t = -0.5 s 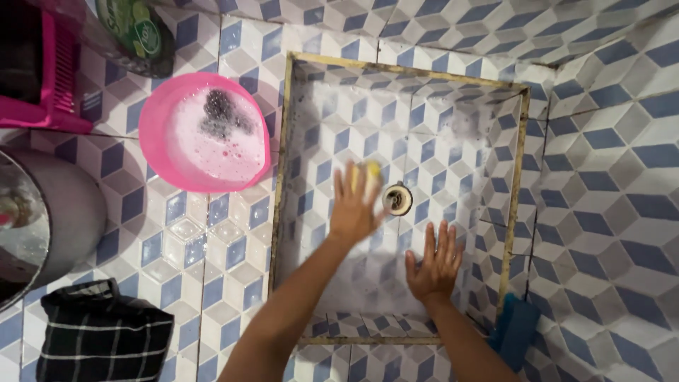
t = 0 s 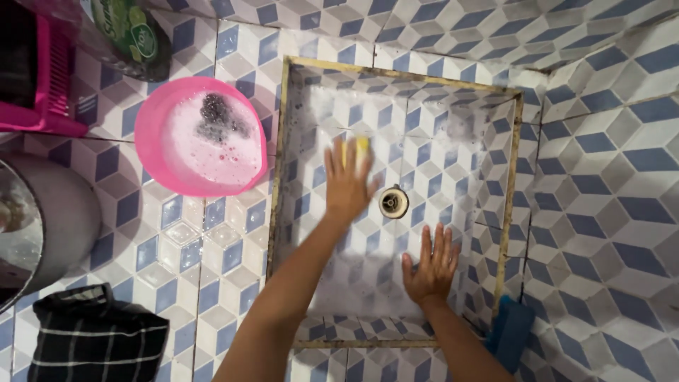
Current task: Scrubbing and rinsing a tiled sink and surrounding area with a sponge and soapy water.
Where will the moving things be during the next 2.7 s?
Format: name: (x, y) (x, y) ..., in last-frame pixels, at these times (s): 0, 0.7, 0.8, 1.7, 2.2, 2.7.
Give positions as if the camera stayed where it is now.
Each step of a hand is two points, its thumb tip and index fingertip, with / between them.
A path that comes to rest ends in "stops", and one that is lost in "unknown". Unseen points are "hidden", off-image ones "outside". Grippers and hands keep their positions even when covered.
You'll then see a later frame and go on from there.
yellow sponge: (354, 152) (370, 189) (370, 162) (324, 175) (319, 180) (335, 164)
left hand: (379, 179)/(369, 150) (393, 222)/(386, 190) (391, 196)/(386, 159) (357, 196)/(339, 165) (358, 201)/(336, 173) (369, 190)/(347, 157)

